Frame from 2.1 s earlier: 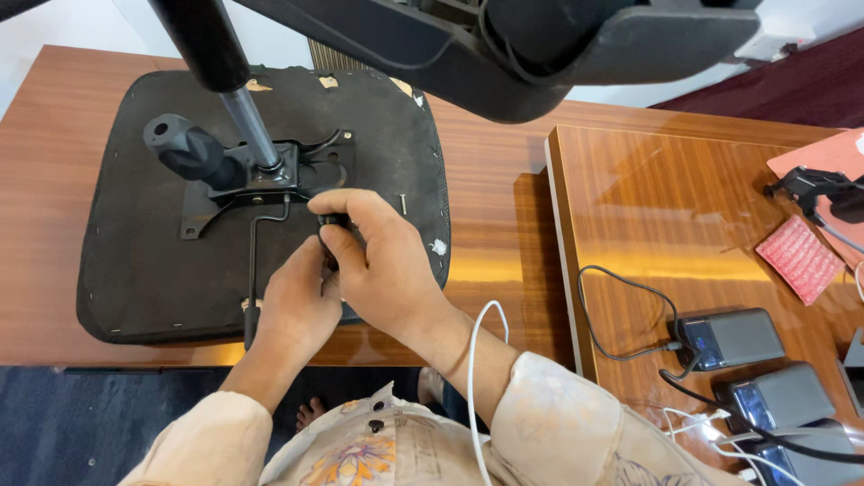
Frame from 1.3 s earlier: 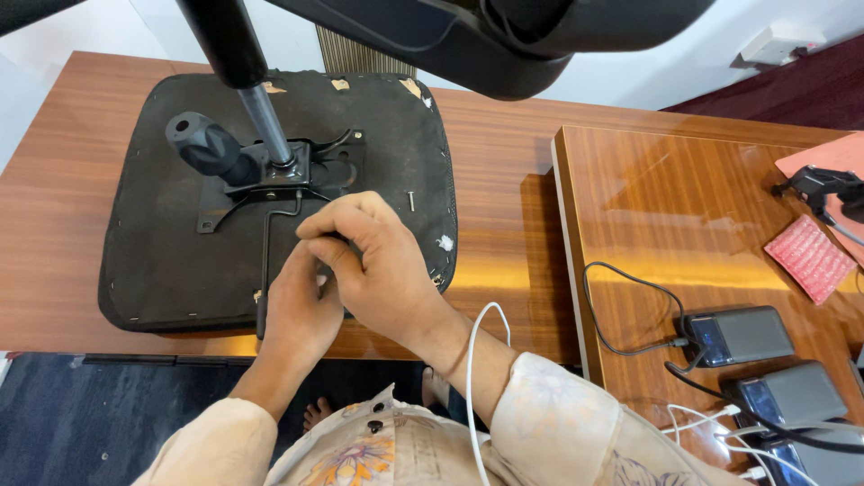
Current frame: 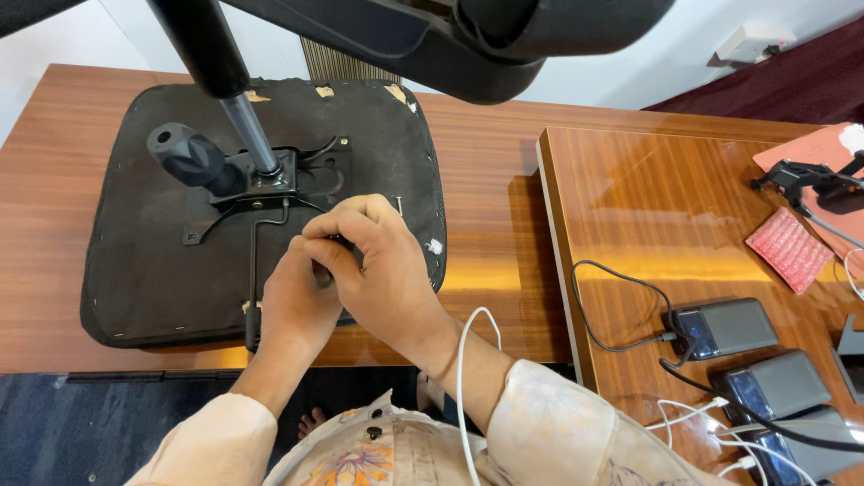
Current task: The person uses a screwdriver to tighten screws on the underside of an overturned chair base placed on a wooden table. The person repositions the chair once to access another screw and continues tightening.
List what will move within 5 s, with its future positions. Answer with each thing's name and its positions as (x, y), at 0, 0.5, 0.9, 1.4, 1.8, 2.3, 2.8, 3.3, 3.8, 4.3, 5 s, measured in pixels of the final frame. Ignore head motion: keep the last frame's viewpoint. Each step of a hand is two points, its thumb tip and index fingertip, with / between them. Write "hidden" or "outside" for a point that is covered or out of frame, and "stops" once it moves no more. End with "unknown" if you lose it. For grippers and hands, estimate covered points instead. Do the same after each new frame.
black-handled screwdriver: (328, 257) (323, 251) (327, 235) (341, 232) (322, 258) (311, 261) (321, 258) (329, 256) (334, 252) (328, 250) (326, 252)
right hand: (316, 247)/(313, 234) (309, 232)/(295, 217) (309, 223)/(307, 198) (326, 223)/(327, 194) (309, 261)/(304, 232) (300, 259)/(285, 230) (305, 252)/(301, 232) (311, 246)/(313, 224) (318, 243)/(321, 225) (314, 246)/(315, 222) (306, 250)/(309, 221)

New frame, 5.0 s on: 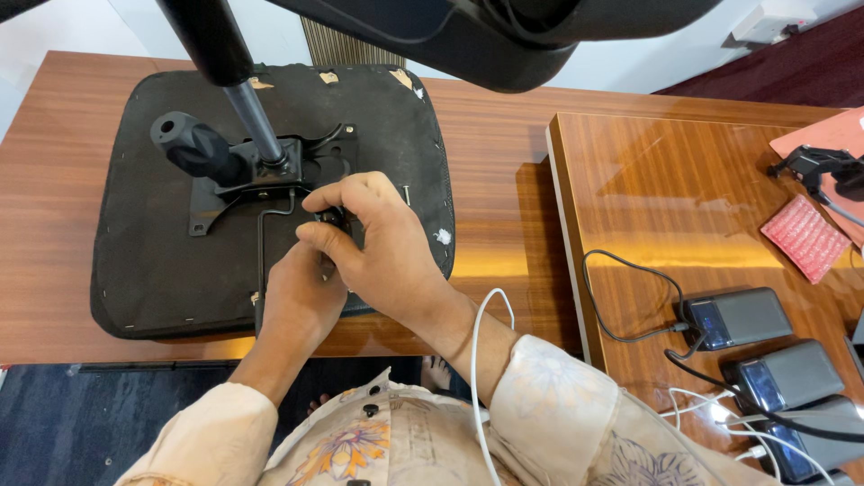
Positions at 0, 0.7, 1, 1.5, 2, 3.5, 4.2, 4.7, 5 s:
black-handled screwdriver: (329, 236) (338, 224) (315, 232) (293, 247) (272, 256) (273, 268) (265, 259) stops
left hand: (348, 265)/(339, 258) (345, 264)/(341, 246) (327, 267)/(320, 241) (316, 279)/(315, 261) (314, 278)/(301, 269) (311, 284)/(295, 271) (295, 268)/(283, 255) (309, 276)/(294, 262) (309, 282)/(291, 263)
right hand: (308, 232)/(311, 203) (331, 217)/(328, 188) (302, 227)/(298, 196) (260, 249)/(271, 215) (261, 263)/(240, 228) (247, 271)/(229, 251) (258, 258)/(232, 222) (247, 264)/(233, 233) (250, 259)/(236, 229)

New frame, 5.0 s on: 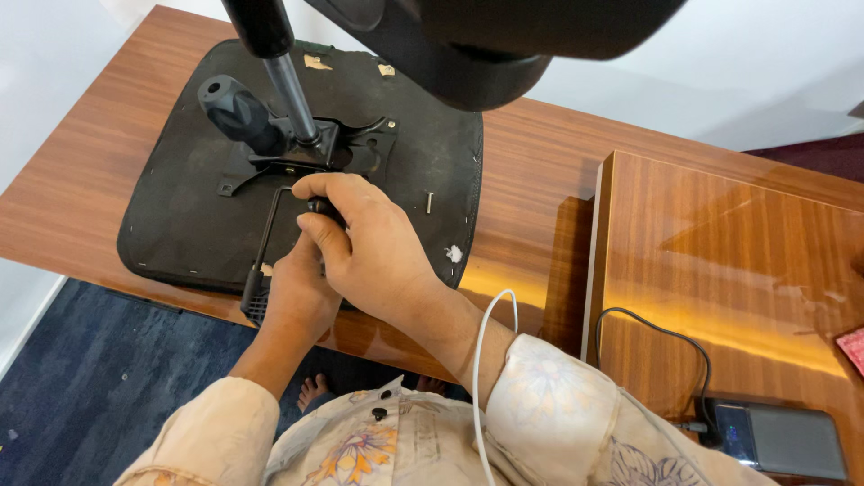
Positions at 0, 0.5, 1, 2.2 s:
black-handled screwdriver: (321, 223) (321, 221) (316, 225) (345, 231)
left hand: (350, 257)/(337, 237) (343, 253)/(336, 240) (347, 256)/(338, 243) (367, 245)/(357, 223)
right hand: (308, 221)/(302, 191) (296, 229)/(299, 189) (306, 229)/(296, 195) (343, 225)/(329, 202)

